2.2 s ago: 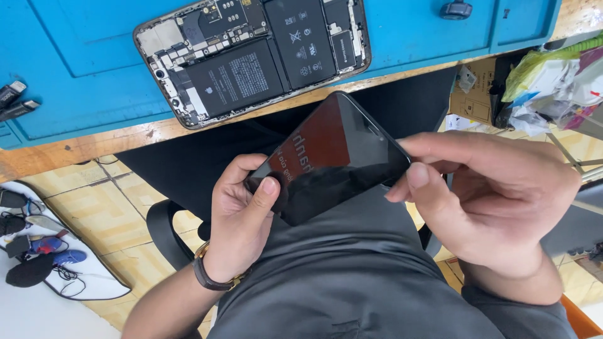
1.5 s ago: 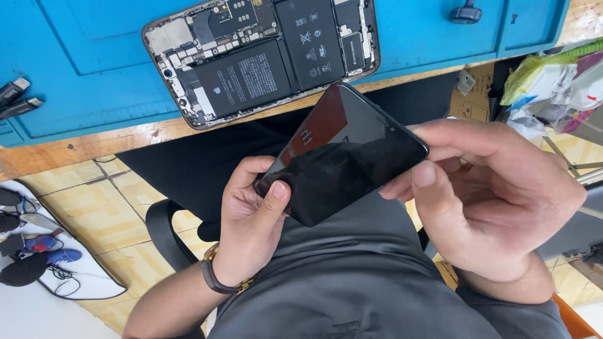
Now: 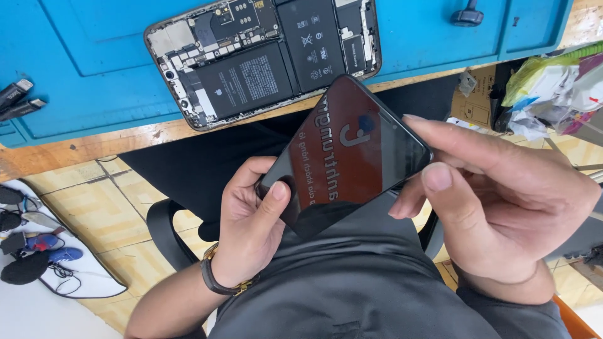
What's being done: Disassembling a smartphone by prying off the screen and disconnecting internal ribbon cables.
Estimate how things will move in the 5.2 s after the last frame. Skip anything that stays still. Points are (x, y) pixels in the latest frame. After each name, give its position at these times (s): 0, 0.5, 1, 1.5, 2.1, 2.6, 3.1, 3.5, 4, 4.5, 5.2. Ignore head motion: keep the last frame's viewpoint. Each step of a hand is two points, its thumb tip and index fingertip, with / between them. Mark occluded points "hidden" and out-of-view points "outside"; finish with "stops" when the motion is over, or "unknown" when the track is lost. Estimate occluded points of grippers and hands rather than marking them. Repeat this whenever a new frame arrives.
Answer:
black phone screen panel: (341, 155) (338, 158) (339, 158) (341, 157) (341, 156) (341, 155) (342, 150) (341, 148) (337, 180) (316, 235) (330, 233)
left hand: (281, 189)/(289, 171) (278, 190)/(282, 168) (278, 192)/(283, 174) (281, 192)/(287, 170) (284, 192)/(287, 170) (285, 191)/(289, 171) (280, 191)/(286, 170) (273, 191)/(281, 173) (262, 225)/(273, 204) (276, 252)/(288, 225) (251, 237)/(290, 220)
right hand: (425, 161)/(426, 119) (428, 159)/(420, 126) (419, 163)/(421, 124) (412, 165)/(419, 121) (408, 169)/(420, 119) (392, 179)/(421, 120) (368, 201)/(435, 104) (368, 193)/(458, 91) (385, 219)/(373, 189) (354, 243)/(314, 197) (359, 245)/(322, 203)

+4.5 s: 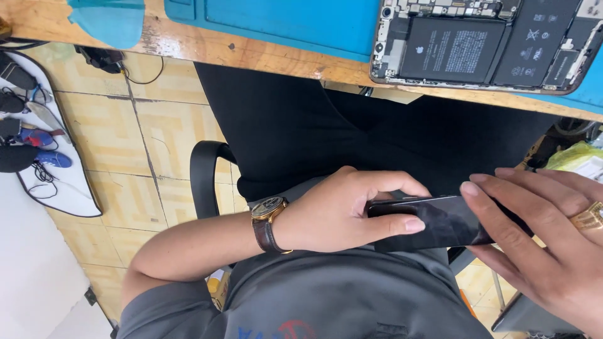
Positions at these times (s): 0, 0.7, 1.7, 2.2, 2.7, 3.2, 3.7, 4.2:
black phone screen panel: (452, 222) (443, 227) outside outside outside outside (553, 221) (500, 189)
thin metal screen frame: hidden (424, 187) (446, 187) (484, 200) (472, 170) outside outside outside
left hand: (416, 224)/(427, 202) (400, 200)/(422, 199) (443, 221)/(443, 218) (487, 261)/(493, 244) (488, 264)/(498, 235) outside outside/(602, 182) (540, 194)/(490, 190)
right hand: (470, 244)/(464, 184) (463, 248)/(459, 194) outside/(562, 242) outside outside outside outside/(518, 250) (463, 222)/(454, 207)

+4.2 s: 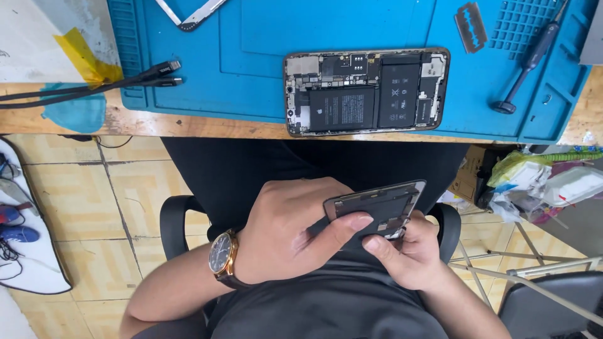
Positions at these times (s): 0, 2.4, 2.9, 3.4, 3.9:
black phone screen panel: (375, 213) (437, 128) (266, 98) (363, 44) (379, 23)
left hand: (359, 217)/(348, 217) (306, 278)/(308, 244) (214, 147)/(195, 154) (319, 34)/(331, 37) (302, 54)/(307, 28)
right hand: (371, 241)/(365, 230) (400, 191)/(376, 188) (291, 220)/(274, 188) (457, 72)/(455, 49) (499, 226)/(475, 212)

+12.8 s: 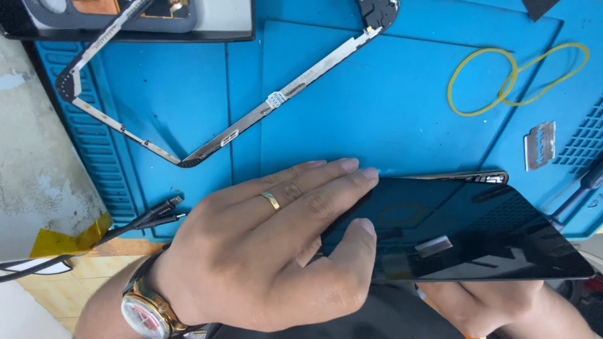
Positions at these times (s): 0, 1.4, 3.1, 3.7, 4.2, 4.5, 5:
black phone screen panel: (448, 231) (431, 239) (432, 227) (447, 237) (438, 236) (431, 232) (414, 230)
left hand: (372, 244)/(375, 231) (358, 239)/(368, 242) (366, 261)/(368, 233) (362, 246)/(369, 235) (373, 257)/(376, 250) (370, 240)/(403, 246) (350, 210)/(392, 215)

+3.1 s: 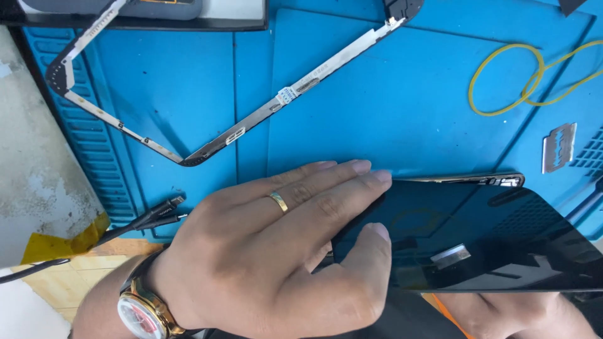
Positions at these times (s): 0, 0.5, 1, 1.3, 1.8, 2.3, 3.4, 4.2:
black phone screen panel: (466, 237) (479, 247) (454, 239) (447, 235) (428, 233) (419, 225) (481, 228) (455, 224)
left hand: (390, 274)/(389, 241) (382, 254)/(390, 242) (394, 266)/(398, 259) (385, 243)/(427, 255) (363, 211)/(416, 221) (361, 220)/(404, 220) (419, 280)/(458, 194) (421, 288)/(431, 192)

